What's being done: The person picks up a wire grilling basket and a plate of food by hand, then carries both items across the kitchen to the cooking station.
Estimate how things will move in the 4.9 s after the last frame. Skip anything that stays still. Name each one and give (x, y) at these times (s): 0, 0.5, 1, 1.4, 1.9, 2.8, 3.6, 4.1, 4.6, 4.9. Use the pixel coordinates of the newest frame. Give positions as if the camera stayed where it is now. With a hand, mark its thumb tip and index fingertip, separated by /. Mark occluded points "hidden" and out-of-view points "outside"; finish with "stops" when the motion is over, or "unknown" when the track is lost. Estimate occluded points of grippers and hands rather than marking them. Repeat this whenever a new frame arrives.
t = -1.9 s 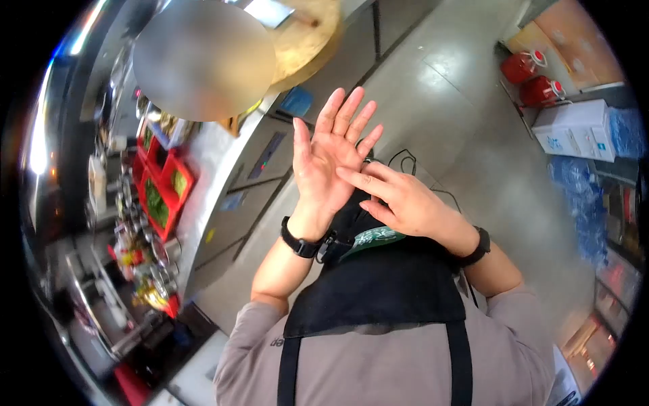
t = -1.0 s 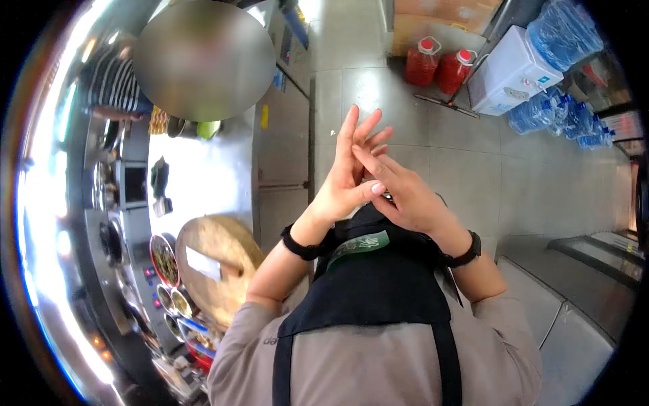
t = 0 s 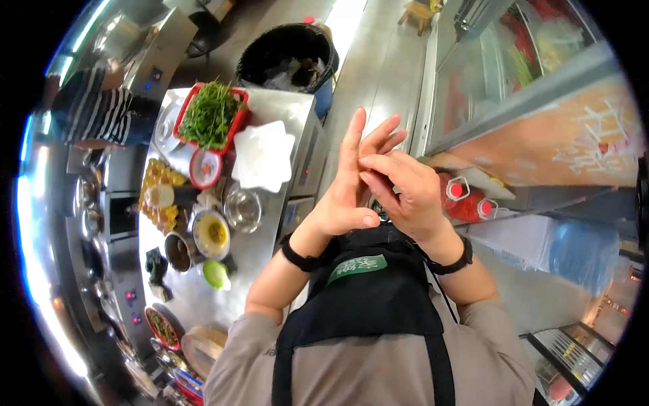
left hand: (377, 229)/(357, 104) outside outside outside outside outside outside outside unknown
right hand: (370, 172)/(370, 160) outside outside outside outside outside outside outside outside unknown

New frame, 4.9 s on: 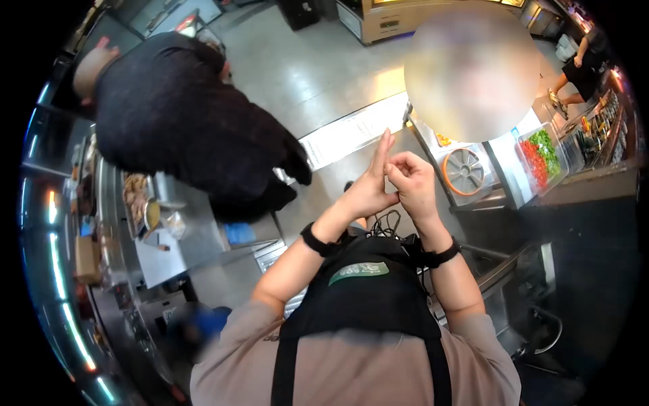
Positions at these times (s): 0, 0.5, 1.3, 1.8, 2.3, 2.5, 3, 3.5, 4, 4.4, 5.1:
left hand: (401, 196)/(385, 129) (361, 34)/(355, 8) (263, 21)/(264, 25) (230, 27)/(232, 29) (222, 28)/(223, 29) (223, 22)/(224, 24) (212, 24)/(213, 25) (188, 8)/(189, 10) (176, 9)/(177, 9) (172, 14)/(173, 15) (177, 11)/(179, 11)
right hand: (388, 165)/(390, 167) (355, 19)/(357, 21) outside outside outside outside outside outside outside (201, 0)/outside (167, 18)/(168, 18)

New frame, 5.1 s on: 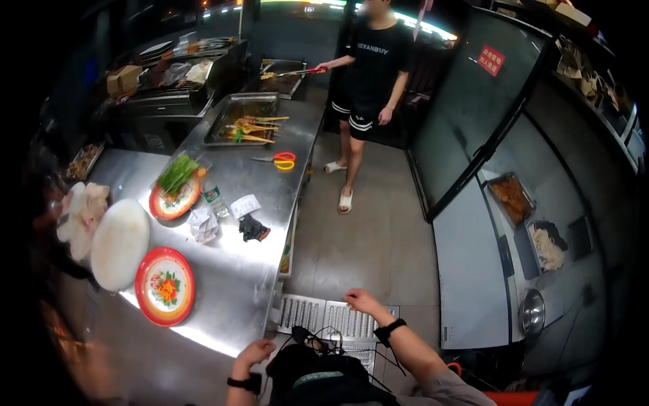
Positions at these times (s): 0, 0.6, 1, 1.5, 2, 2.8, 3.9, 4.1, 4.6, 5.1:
wire grilling basket with green vegetables: (177, 173) (177, 173) (177, 173) (175, 177) (178, 160) (157, 150) (108, 208) (85, 242) (74, 266) (82, 260)
left hand: (275, 347)/(274, 349) (274, 298)/(274, 301) (287, 296)/(289, 298) (311, 304)/(315, 305) (326, 333)/(328, 334) outside outside (128, 403)/(131, 402) (88, 363)/(91, 364) (67, 329)/(69, 330)
right hand: (345, 298)/(347, 301) (268, 188)/(267, 194) (204, 161)/(208, 172) (203, 183)/(206, 188) (196, 150)/(192, 154) (170, 167)/(168, 167) (113, 264)/(111, 253) (96, 301)/(89, 288) (82, 311)/(77, 297) (78, 319)/(77, 305)

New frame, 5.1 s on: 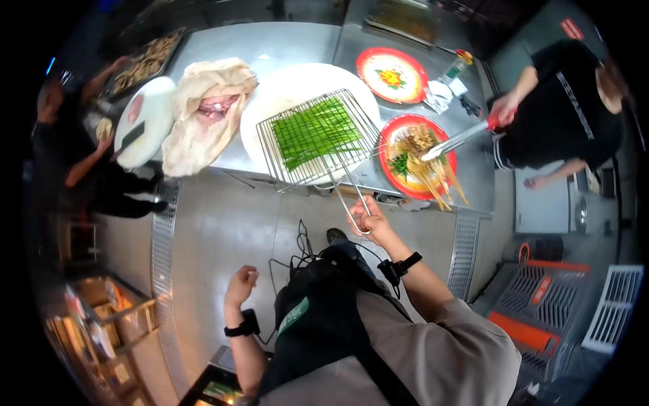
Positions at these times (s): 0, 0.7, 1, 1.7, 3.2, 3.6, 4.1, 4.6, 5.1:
wire grilling basket with green vegetables: (316, 135) (317, 136) (315, 135) (311, 148) (182, 361) (140, 367) (123, 354) (108, 353) (95, 352)
red-rimmed floral plate: (417, 156) (417, 156) (417, 156) (409, 151) (412, 239) (174, 294) (89, 320) (79, 321) (66, 315)
left hand: (258, 273)/(257, 271) (341, 205)/(350, 209) (347, 205)/(351, 204) (346, 227)/(346, 206) outside outside (137, 386)/(134, 381) (112, 368)/(113, 365) (98, 359)/(99, 357)
right hand: (362, 226)/(359, 203) (346, 211)/(342, 210) (407, 204)/(402, 204) (420, 183)/(417, 181) (447, 372)/(447, 350) (205, 400)/(195, 378) (92, 349)/(89, 343) (78, 331)/(77, 328) (65, 319)/(65, 318)

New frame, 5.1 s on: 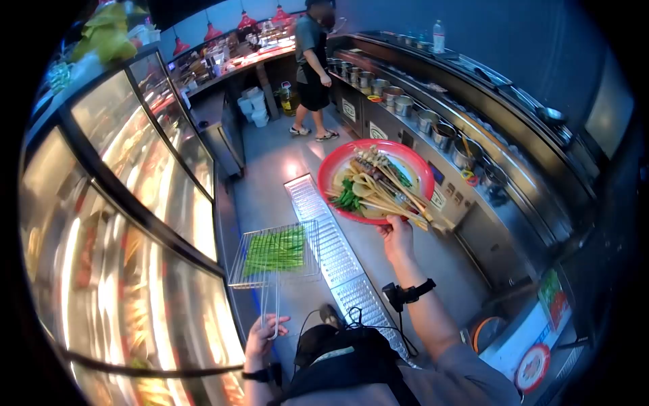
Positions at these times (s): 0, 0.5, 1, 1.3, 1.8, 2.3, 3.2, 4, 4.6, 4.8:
wire grilling basket with green vegetables: (275, 251) (291, 129) (313, 94) (322, 86) (329, 76) (345, 66) (355, 51) hidden hidden hidden
red-rimmed floral plate: (376, 182) (359, 82) (358, 59) (356, 54) (353, 50) (370, 42) hidden hidden hidden hidden
left hand: (274, 326)/(276, 315) (273, 159)/(279, 154) (299, 109)/(303, 109) (308, 97)/(313, 97) (311, 78)/(317, 78) (333, 62)/(338, 62) (340, 93)/(343, 94) (360, 120)/(367, 126) (324, 159)/(323, 168) (299, 160)/(301, 165)
right hand: (389, 215)/(388, 210) (366, 95)/(367, 95) (360, 67)/(361, 67) (359, 61)/(359, 61) (358, 54)/(358, 55) (371, 46)/(370, 47) (352, 115)/(353, 119) (323, 154)/(323, 158) (273, 143)/(273, 145) (285, 135)/(283, 138)

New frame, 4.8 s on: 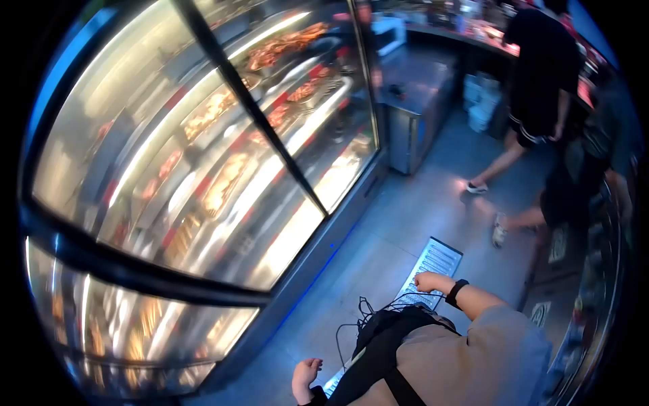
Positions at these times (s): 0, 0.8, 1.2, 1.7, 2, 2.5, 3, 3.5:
left hand: (320, 359)/(320, 360) (396, 115)/(420, 109) (426, 74)/(442, 76) (453, 45)/(462, 52) (472, 44)/(479, 53) (471, 48)/(472, 49) (453, 25)/(454, 25) (462, 28)/(462, 30)
right hand: (418, 288)/(417, 285) (453, 136)/(451, 129) (458, 98)/(458, 92) (465, 70)/(465, 68) (480, 65)/(480, 64) (505, 52)/(505, 53) (490, 41)/(491, 45) (496, 46)/(496, 51)

